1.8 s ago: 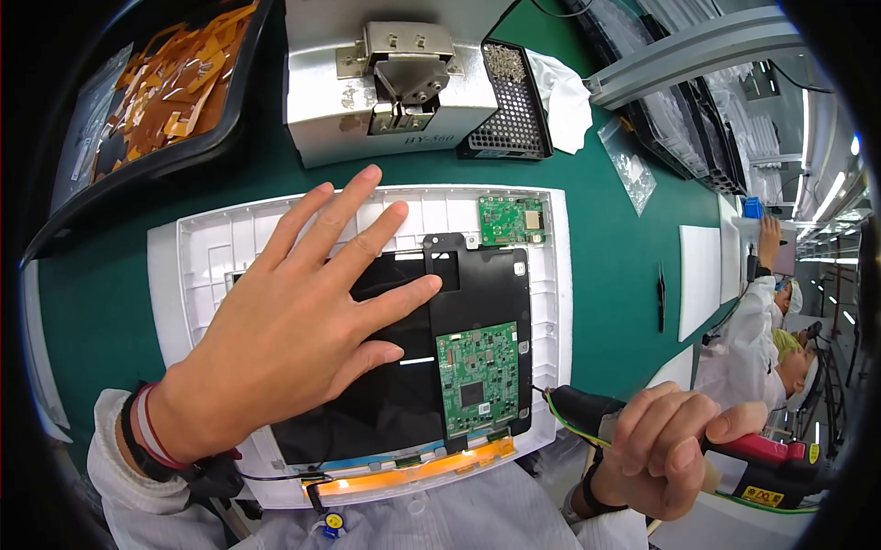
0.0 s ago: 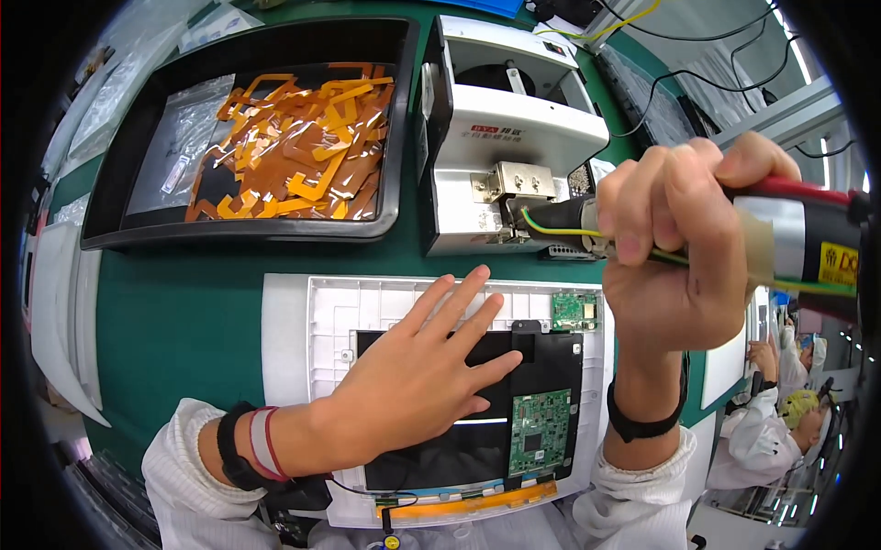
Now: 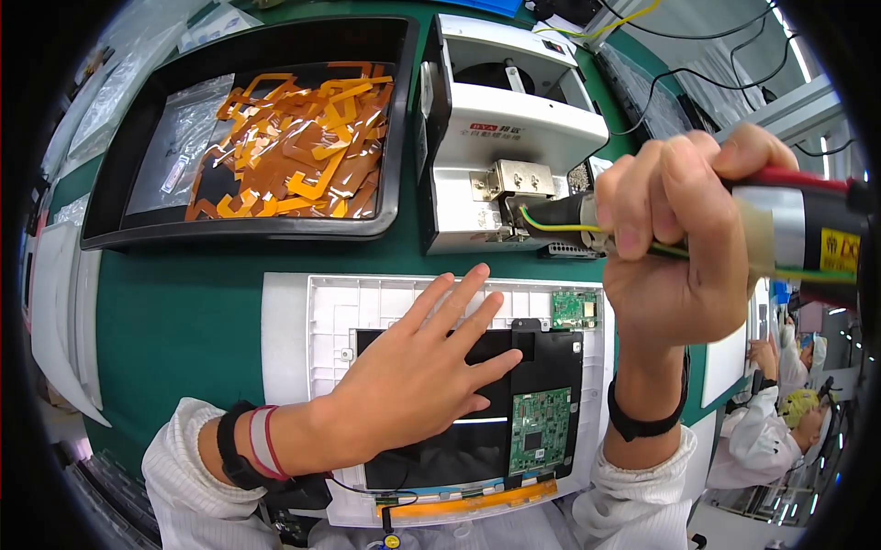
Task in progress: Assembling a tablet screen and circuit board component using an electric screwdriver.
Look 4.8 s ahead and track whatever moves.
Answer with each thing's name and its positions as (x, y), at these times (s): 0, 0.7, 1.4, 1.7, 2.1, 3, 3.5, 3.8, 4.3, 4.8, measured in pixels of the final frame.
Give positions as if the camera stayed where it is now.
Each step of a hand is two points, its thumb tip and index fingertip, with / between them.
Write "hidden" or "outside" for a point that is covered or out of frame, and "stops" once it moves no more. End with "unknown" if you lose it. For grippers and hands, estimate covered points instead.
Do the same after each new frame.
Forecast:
black and red electric screwdriver: (716, 227) (690, 519) (671, 525) (668, 523) (668, 522) (654, 530) (683, 518) (752, 362) (724, 231) (748, 287)
left hand: (481, 405)/(516, 358) (462, 399)/(505, 356) stops
right hand: (680, 149)/(717, 156) (690, 517)/(718, 509) (660, 527)/(688, 517) (661, 524)/(686, 518) (659, 525)/(687, 516) (645, 533)/(673, 531) (671, 512)/(704, 500) (765, 336)/(797, 311) (688, 164)/(723, 153) (734, 227)/(770, 205)

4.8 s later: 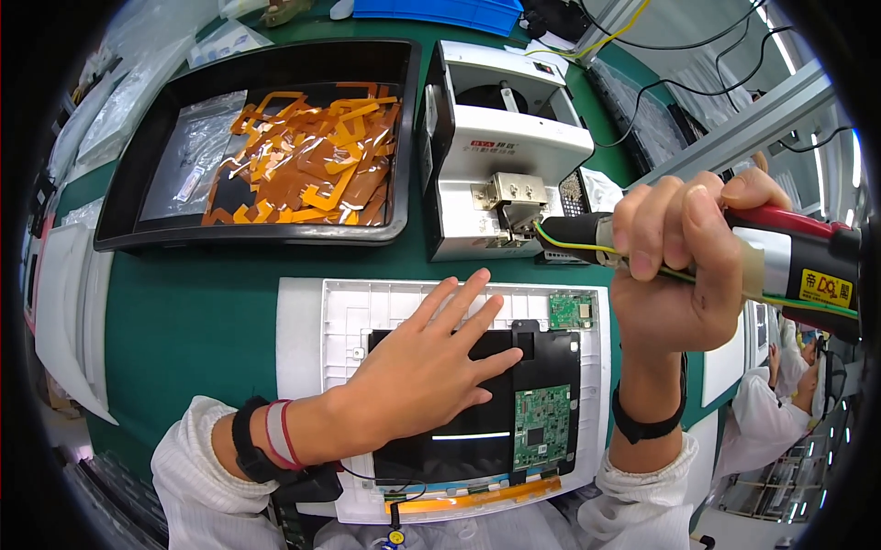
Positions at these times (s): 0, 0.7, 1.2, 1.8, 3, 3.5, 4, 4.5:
black and red electric screwdriver: (716, 256) (706, 270) (651, 509) (627, 531) (613, 512) (614, 512) (608, 514) (593, 529)
left hand: (486, 397)/(517, 355) (485, 399)/(517, 357) (480, 389)/(513, 349) (488, 392)/(516, 352) (488, 492)/(474, 494) (495, 493)/(479, 492) stops
right hand: (697, 205)/(729, 183) (675, 221)/(702, 204) (665, 533)/(695, 512) (629, 549)/(662, 532) (625, 534)/(657, 513) (624, 540)/(659, 518) (622, 540)/(653, 518) outside/(638, 543)

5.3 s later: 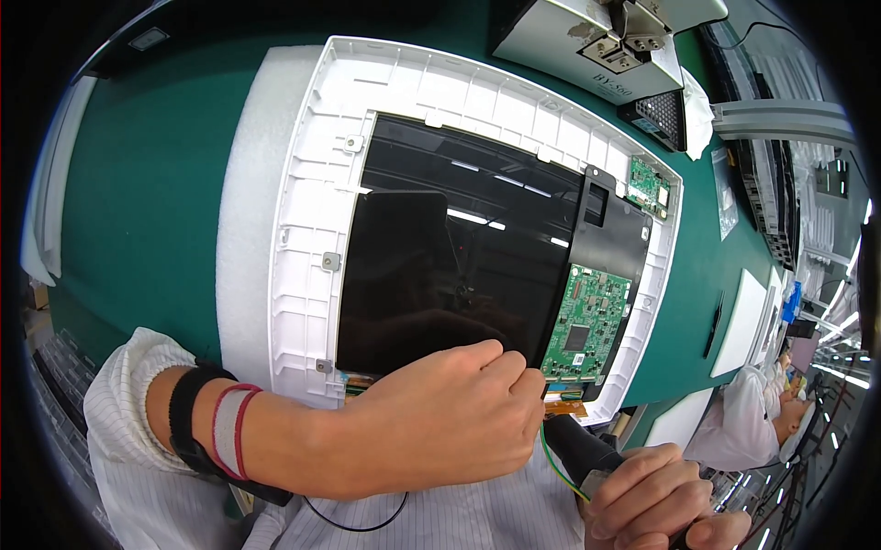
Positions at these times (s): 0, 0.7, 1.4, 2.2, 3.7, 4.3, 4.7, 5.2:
black and red electric screwdriver: (644, 509) (841, 365) (819, 112) (823, 141) (823, 188) stops
right hand: outside/(685, 541) (830, 334)/(853, 308) (750, 85)/(747, 71) (718, 127)/(725, 101) (589, 393)/(599, 393) (594, 395)/(601, 380) (586, 401)/(589, 382) (581, 397)/(585, 384)

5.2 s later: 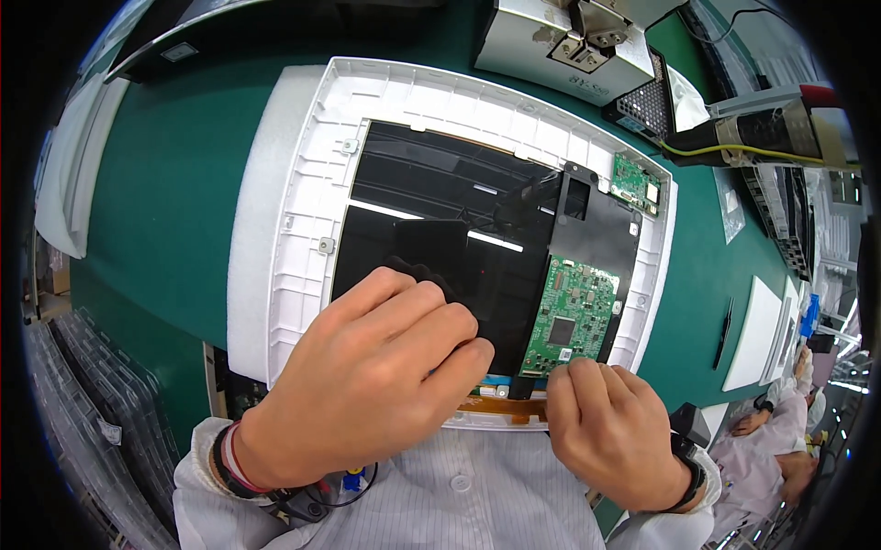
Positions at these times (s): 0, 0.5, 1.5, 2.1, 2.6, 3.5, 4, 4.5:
left hand: (459, 363)/(471, 349) (450, 360)/(460, 347) (453, 349)/(470, 334) (486, 363)/(525, 336) (480, 369)/(513, 340) (472, 376)/(515, 346) stops
right hand: (571, 400)/(574, 385) (562, 398)/(568, 382) (541, 391)/(549, 379) (570, 302)/(569, 279) (562, 301)/(563, 288) (628, 208)/(633, 198) stops

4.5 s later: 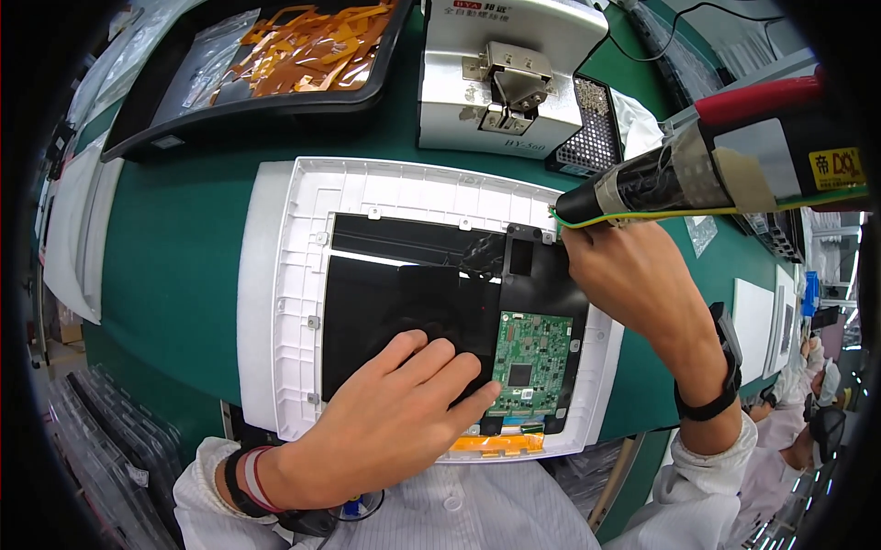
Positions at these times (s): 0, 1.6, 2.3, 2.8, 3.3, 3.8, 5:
long orange flex cable: (471, 444) (512, 439) (519, 436) (522, 433) stops
left hand: (451, 416)/(486, 389) (486, 475)/(492, 443) (489, 463)/(497, 433) (494, 459)/(499, 434) (494, 452)/(499, 431) (503, 458)/(505, 433) (508, 436)/(508, 420)
right hand: (587, 249)/(585, 239) (538, 468)/(540, 443) (554, 455)/(546, 433) (537, 462)/(543, 439) (551, 456)/(547, 434) (542, 438)/(550, 429) (543, 431)/(539, 414)

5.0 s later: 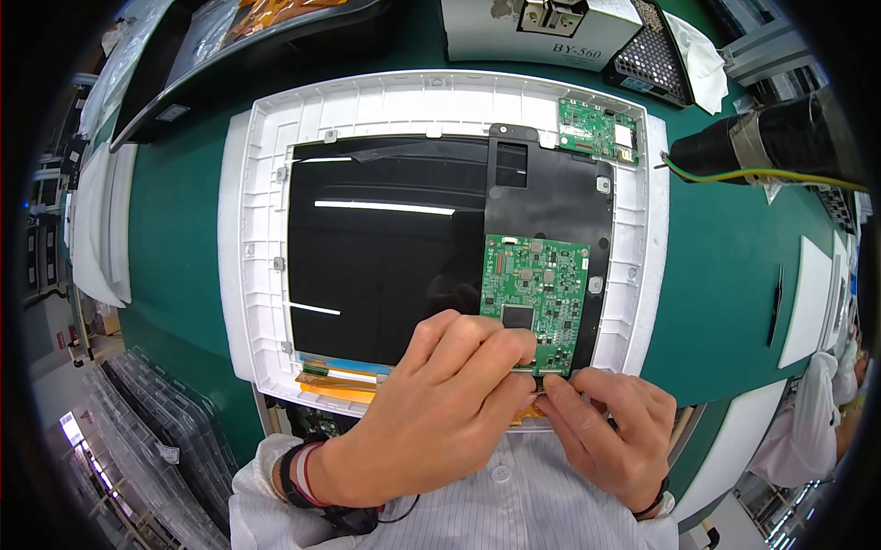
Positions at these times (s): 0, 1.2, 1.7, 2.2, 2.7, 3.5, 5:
right hand: (559, 401)/(553, 384) (562, 406)/(552, 388) (566, 400)/(553, 381) (563, 403)/(555, 383) (551, 395)/(565, 381) (546, 394)/(567, 386) (545, 386)/(568, 384)

